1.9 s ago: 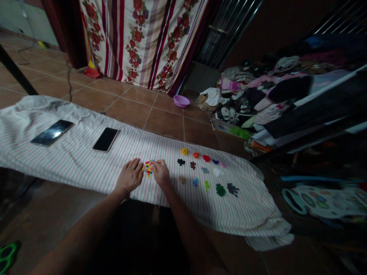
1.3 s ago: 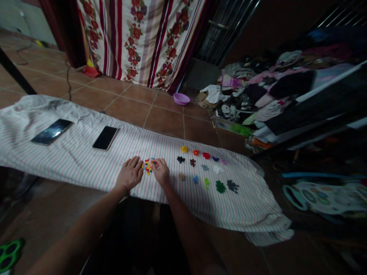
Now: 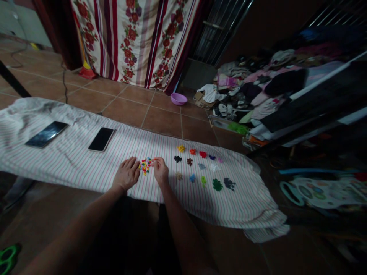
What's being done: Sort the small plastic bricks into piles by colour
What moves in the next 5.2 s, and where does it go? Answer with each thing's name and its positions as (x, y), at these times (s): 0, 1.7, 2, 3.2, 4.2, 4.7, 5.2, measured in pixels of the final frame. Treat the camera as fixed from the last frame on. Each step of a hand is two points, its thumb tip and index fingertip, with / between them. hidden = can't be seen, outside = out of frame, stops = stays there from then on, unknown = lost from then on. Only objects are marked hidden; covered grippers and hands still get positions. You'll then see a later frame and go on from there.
small orange brick: (153, 160) hidden (198, 153) hidden hidden hidden hidden
small red brick: hidden hidden hidden hidden (149, 162) (156, 164) (157, 162)

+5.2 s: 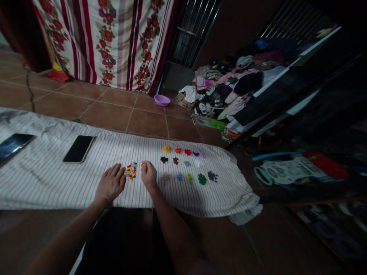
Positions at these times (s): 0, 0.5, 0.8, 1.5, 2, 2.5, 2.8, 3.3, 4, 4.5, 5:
small red brick: (144, 165) (145, 164) (147, 162) (175, 153) (191, 148) (189, 150) (190, 148) hidden hidden hidden hidden

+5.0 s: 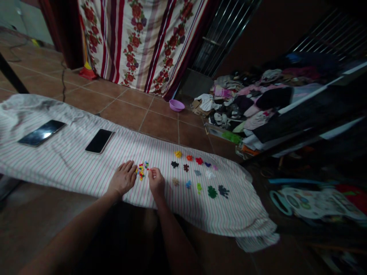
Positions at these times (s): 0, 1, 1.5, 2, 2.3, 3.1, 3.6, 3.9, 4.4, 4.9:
small red-orange brick: (149, 170) (163, 166) (193, 157) (192, 155) (190, 156) hidden hidden hidden hidden hidden
left hand: (135, 173)/(137, 167) (135, 174)/(136, 167) (135, 174)/(137, 167) (135, 174)/(137, 167) (135, 174)/(137, 167) (136, 173)/(137, 167) (135, 173)/(137, 167) (134, 172)/(136, 166) (131, 173)/(135, 166) (128, 171)/(130, 165)
right hand: (150, 171)/(149, 171) (164, 169)/(162, 166) (194, 158)/(192, 157) (193, 154)/(189, 154) (192, 156)/(188, 156) (169, 159)/(165, 156) (152, 169)/(148, 167) (148, 171)/(145, 168) (138, 177)/(139, 169) (140, 172)/(141, 169)

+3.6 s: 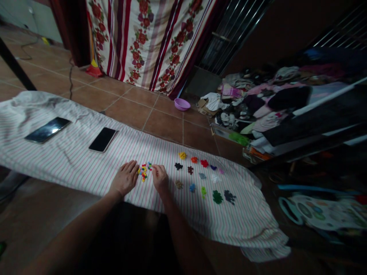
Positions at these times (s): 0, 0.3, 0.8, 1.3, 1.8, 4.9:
small pink brick: hidden hidden hidden (142, 170) (142, 170) (222, 172)
right hand: (155, 170)/(150, 167) (151, 172)/(148, 169) (140, 178)/(141, 169) (142, 173)/(143, 170) (144, 173)/(142, 170) (226, 175)/(223, 172)

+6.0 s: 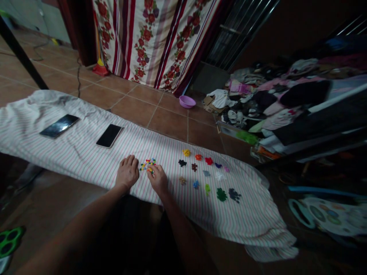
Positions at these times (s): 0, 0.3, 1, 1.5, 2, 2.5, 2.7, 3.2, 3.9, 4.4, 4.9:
small green brick: hidden hidden hidden hidden hidden (155, 163) (156, 163) (158, 164) (215, 188) (223, 191) (221, 189)
right hand: (149, 171)/(147, 166) (153, 170)/(149, 166) (154, 170)/(150, 165) (158, 165)/(155, 162) (153, 166)/(152, 163) (155, 165)/(155, 164) (157, 165)/(156, 163) (159, 167)/(158, 165) (216, 190)/(215, 188) (226, 194)/(221, 191) (224, 191)/(219, 187)

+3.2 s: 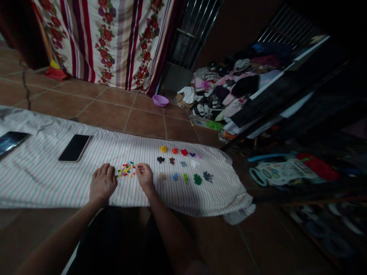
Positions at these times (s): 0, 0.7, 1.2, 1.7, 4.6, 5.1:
small green brick: (136, 166) (191, 175) (199, 175) (196, 174) hidden hidden
right hand: (138, 169)/(136, 167) (192, 176)/(192, 175) (201, 177)/(197, 176) (198, 175)/(195, 173) (150, 179)/(150, 178) (157, 191)/(157, 191)

